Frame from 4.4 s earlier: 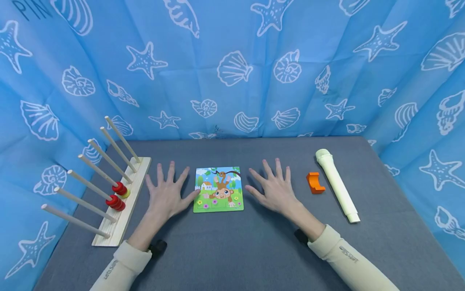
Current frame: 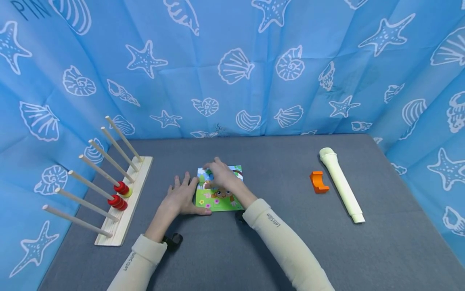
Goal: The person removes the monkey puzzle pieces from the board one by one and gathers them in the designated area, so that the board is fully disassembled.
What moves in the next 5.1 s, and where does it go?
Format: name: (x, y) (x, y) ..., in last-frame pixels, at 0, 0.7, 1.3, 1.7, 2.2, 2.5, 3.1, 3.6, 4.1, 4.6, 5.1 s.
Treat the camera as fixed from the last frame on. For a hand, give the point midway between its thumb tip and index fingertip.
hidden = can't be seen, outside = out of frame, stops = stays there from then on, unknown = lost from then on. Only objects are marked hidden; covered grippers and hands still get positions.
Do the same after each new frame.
puzzle piece with sky and tree: (208, 175) (208, 175) (209, 175) (210, 174) (222, 168) (236, 165) (249, 167) stops
right hand: (207, 177) (209, 177) (212, 176) (212, 175) (227, 169) (241, 165) (255, 168) stops

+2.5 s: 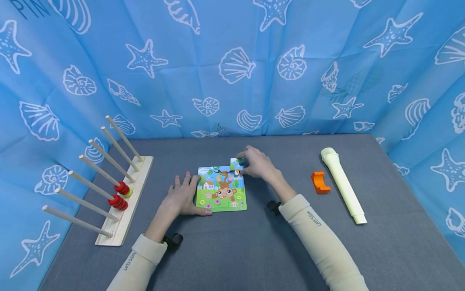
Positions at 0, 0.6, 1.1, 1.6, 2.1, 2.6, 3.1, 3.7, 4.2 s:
puzzle piece with sky and tree: (237, 165) (250, 167) stops
right hand: (242, 166) (256, 168) (257, 170) (257, 170) (257, 169) (255, 169) (243, 171) (225, 178) (217, 181)

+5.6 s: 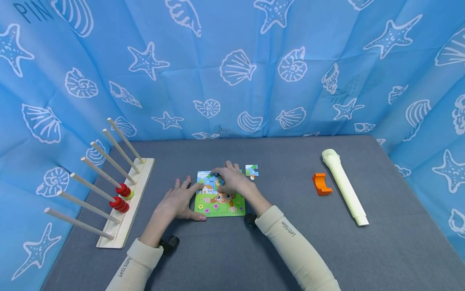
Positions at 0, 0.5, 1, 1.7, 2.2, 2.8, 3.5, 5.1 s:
puzzle piece with monkey tail: (219, 179) (219, 179) (219, 179) (219, 179) (219, 177) (227, 173) (258, 168) (267, 170)
right hand: (217, 182) (218, 181) (218, 181) (220, 180) (222, 179) (231, 173) (261, 167) (269, 169)

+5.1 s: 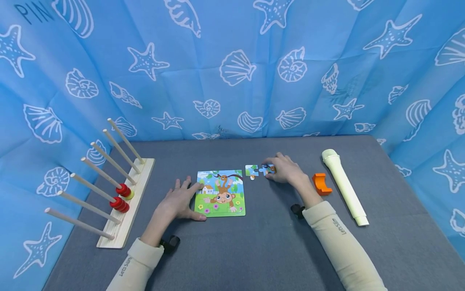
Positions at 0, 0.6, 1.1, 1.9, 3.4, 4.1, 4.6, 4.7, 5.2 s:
right hand: (269, 169) (251, 170) (235, 179) (232, 187) (232, 181) (231, 182) (232, 181) stops

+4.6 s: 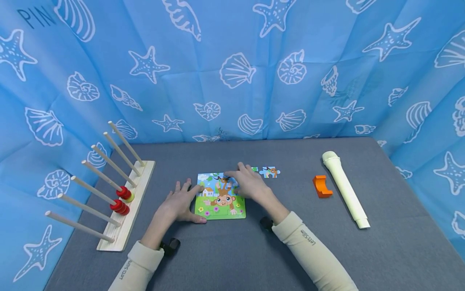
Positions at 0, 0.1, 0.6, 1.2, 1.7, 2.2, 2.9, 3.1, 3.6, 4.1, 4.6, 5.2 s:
puzzle piece with curved branch: (232, 181) (233, 181) (232, 181) (237, 178) (254, 172) (270, 170) (285, 171) stops
right hand: (232, 183) (233, 182) (235, 180) (238, 176) (257, 170) (273, 169) (289, 169) (286, 169) (286, 171) (285, 170) (267, 171) (235, 181)

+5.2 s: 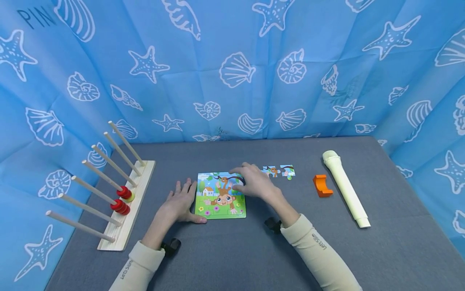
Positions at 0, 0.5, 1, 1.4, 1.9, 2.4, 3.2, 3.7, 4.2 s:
puzzle piece with little house: (207, 193) (207, 193) (207, 193) (207, 193) (207, 193) (206, 194) (207, 194) (213, 192) (236, 187)
right hand: (235, 181) (215, 190) (209, 197) (208, 197) (208, 197) (208, 197) (208, 196) (214, 194) (234, 190)

